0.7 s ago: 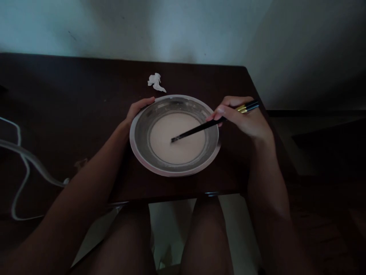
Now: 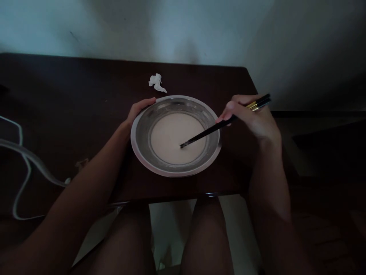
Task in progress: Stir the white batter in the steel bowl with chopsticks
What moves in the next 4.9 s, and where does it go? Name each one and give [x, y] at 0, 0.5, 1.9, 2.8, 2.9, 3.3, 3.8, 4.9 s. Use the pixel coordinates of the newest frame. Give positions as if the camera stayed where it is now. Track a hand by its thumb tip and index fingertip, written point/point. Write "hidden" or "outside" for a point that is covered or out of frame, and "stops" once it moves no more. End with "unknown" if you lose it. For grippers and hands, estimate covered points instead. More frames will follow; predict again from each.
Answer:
pair of black chopsticks with gold bands: [225, 122] [213, 120] [229, 120] [217, 122] [215, 116] [217, 115] [232, 117] [232, 114]
right hand: [222, 102]/[224, 119] [215, 106]/[218, 118] [223, 97]/[226, 117] [218, 103]/[221, 119] [219, 101]/[221, 116] [219, 100]/[222, 115] [224, 96]/[225, 116] [228, 91]/[229, 113]

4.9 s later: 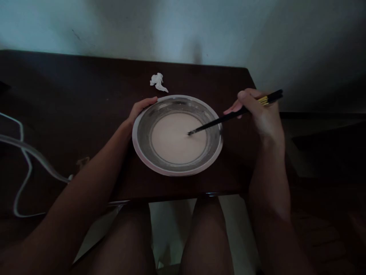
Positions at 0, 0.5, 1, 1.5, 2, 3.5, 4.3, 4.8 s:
pair of black chopsticks with gold bands: [235, 114] [230, 120] [216, 117] [232, 113] [234, 119] [228, 114] [230, 113] [234, 119]
right hand: [231, 92]/[231, 113] [226, 98]/[227, 117] [220, 103]/[222, 117] [226, 96]/[228, 113] [228, 97]/[229, 116] [224, 98]/[225, 114] [226, 98]/[227, 114] [227, 98]/[227, 116]

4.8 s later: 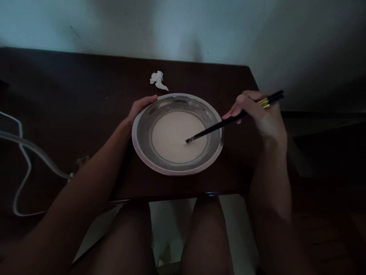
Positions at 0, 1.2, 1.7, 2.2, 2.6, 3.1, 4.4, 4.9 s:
pair of black chopsticks with gold bands: [235, 118] [220, 122] [213, 117] [229, 112] [231, 112] [236, 116] [218, 122] [219, 116]
right hand: [228, 96]/[228, 115] [219, 102]/[221, 117] [217, 103]/[219, 115] [226, 95]/[227, 112] [228, 95]/[229, 112] [228, 96]/[229, 115] [219, 106]/[222, 119] [221, 102]/[224, 116]

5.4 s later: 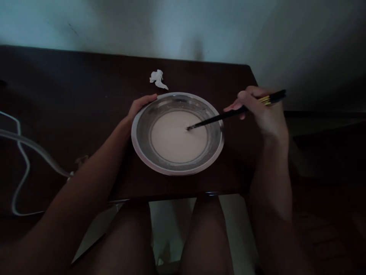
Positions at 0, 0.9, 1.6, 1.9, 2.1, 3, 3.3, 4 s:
pair of black chopsticks with gold bands: [236, 112] [237, 117] [232, 113] [213, 117] [236, 116] [221, 121] [238, 117] [232, 113]
right hand: [231, 94]/[231, 112] [229, 94]/[230, 115] [228, 95]/[227, 112] [217, 104]/[219, 117] [228, 95]/[229, 115] [220, 101]/[222, 118] [230, 94]/[230, 114] [228, 95]/[227, 113]

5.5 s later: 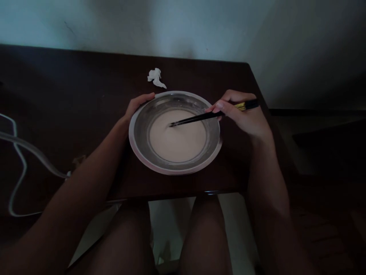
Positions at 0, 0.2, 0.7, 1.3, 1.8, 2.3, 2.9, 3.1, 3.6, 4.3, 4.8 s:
pair of black chopsticks with gold bands: [214, 114] [232, 116] [212, 121] [234, 111] [223, 119] [210, 117] [234, 114] [210, 117] [228, 111] [215, 115] [234, 111]
right hand: [218, 100]/[220, 114] [224, 94]/[225, 114] [215, 105]/[218, 118] [229, 89]/[228, 111] [222, 95]/[224, 114] [217, 101]/[219, 115] [230, 88]/[228, 111] [217, 99]/[218, 115] [227, 91]/[227, 111] [220, 98]/[222, 114] [230, 90]/[229, 111]

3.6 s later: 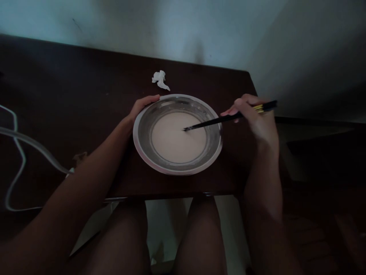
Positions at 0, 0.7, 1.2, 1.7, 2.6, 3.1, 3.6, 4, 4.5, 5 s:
pair of black chopsticks with gold bands: [230, 117] [218, 120] [236, 118] [232, 124] [219, 122] [234, 117] [235, 123] [230, 125] [219, 120] [236, 117]
right hand: [230, 100]/[229, 117] [224, 106]/[225, 120] [233, 99]/[231, 117] [230, 104]/[229, 122] [225, 107]/[226, 121] [233, 100]/[231, 117] [232, 103]/[231, 120] [228, 105]/[228, 122] [224, 105]/[225, 120] [232, 99]/[231, 117]

